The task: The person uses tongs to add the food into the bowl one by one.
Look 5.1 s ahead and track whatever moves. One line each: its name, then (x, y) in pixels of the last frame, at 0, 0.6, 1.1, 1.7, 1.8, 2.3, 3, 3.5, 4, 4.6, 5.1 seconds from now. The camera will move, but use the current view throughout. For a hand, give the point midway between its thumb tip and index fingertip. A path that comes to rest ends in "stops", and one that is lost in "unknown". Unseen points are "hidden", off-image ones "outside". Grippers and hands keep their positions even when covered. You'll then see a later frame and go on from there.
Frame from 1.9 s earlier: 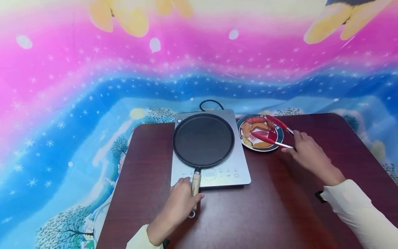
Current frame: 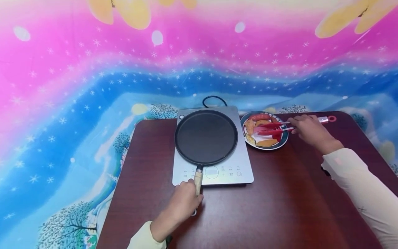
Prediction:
red and steel tongs: (291, 125) (279, 116) (237, 111) (221, 111) (219, 111) (217, 111) (217, 112) (218, 113) (222, 114) (257, 121) (272, 136)
pink striped meat slice: (261, 130) (246, 116) (209, 111) (198, 116) stops
right hand: (293, 126) (279, 117) (242, 112) (224, 113) (222, 114) (218, 114) (218, 115) (219, 115) (223, 113) (259, 122) (272, 142)

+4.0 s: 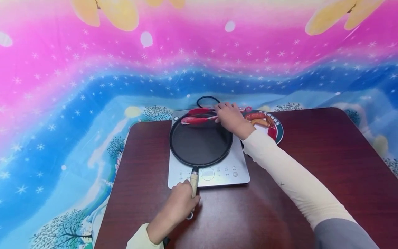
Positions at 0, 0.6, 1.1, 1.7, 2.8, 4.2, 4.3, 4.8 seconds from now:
red and steel tongs: (216, 114) (251, 120) (266, 135) (262, 140) (262, 139) (255, 123) (251, 121) (240, 120)
breaded fried chicken piece: (244, 127) (244, 127) (244, 127) (244, 127) (245, 124) (228, 110) (224, 110) (213, 114)
right hand: (217, 113) (253, 121) (266, 140) (261, 146) (263, 144) (253, 123) (250, 122) (238, 122)

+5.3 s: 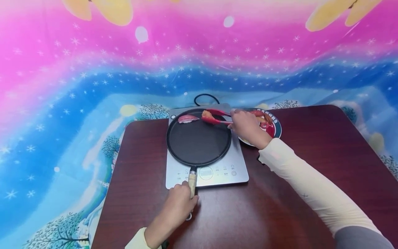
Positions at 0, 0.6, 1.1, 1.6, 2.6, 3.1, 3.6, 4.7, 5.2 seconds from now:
red and steel tongs: (234, 120) (233, 120) (233, 121) (232, 121) (264, 119) (281, 132) (277, 141) stops
right hand: (232, 123) (231, 122) (230, 123) (230, 124) (260, 120) (282, 134) (275, 149) stops

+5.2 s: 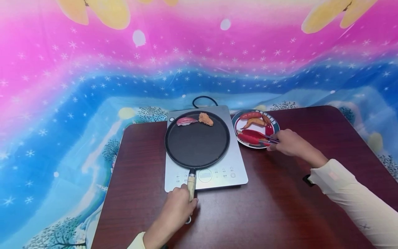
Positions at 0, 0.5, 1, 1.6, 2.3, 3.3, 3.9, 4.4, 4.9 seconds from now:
red and steel tongs: (274, 142) (274, 141) (275, 135) (262, 131) (228, 128) (203, 132) (204, 132) (205, 133) (208, 131)
small yellow-grey fish: (240, 133) (240, 131) (240, 125) (224, 121) (195, 126) (179, 133) stops
right hand: (272, 147) (272, 146) (272, 140) (256, 131) (225, 133) (205, 135) stops

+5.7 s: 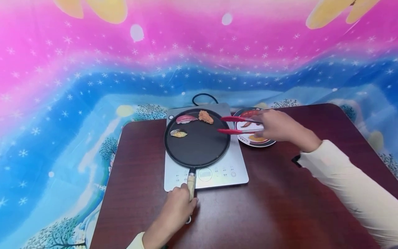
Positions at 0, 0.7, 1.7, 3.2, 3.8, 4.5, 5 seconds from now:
red and steel tongs: (259, 127) (301, 127) (293, 123) (288, 129) (283, 125) (250, 124) (238, 125)
flat golden chicken wing piece: (259, 138) (259, 138) (259, 138) (248, 130) (243, 123) (212, 124) (201, 127)
right hand: (254, 128) (296, 129) (292, 126) (284, 130) (280, 126) (247, 125) (236, 126)

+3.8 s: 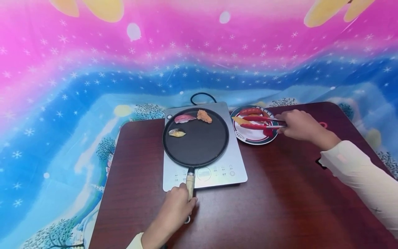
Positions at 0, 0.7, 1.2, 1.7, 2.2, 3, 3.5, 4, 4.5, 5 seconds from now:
red and steel tongs: (282, 124) (248, 123) (237, 124) (232, 127) (232, 127) (233, 128) (245, 119) (283, 127) (284, 145) (281, 149)
flat golden chicken wing piece: (242, 122) (210, 124) (199, 127) (197, 130) stops
right hand: (278, 124) (246, 124) (234, 125) (229, 129) (228, 129) (229, 130) (244, 119) (280, 133) (282, 157) (277, 159)

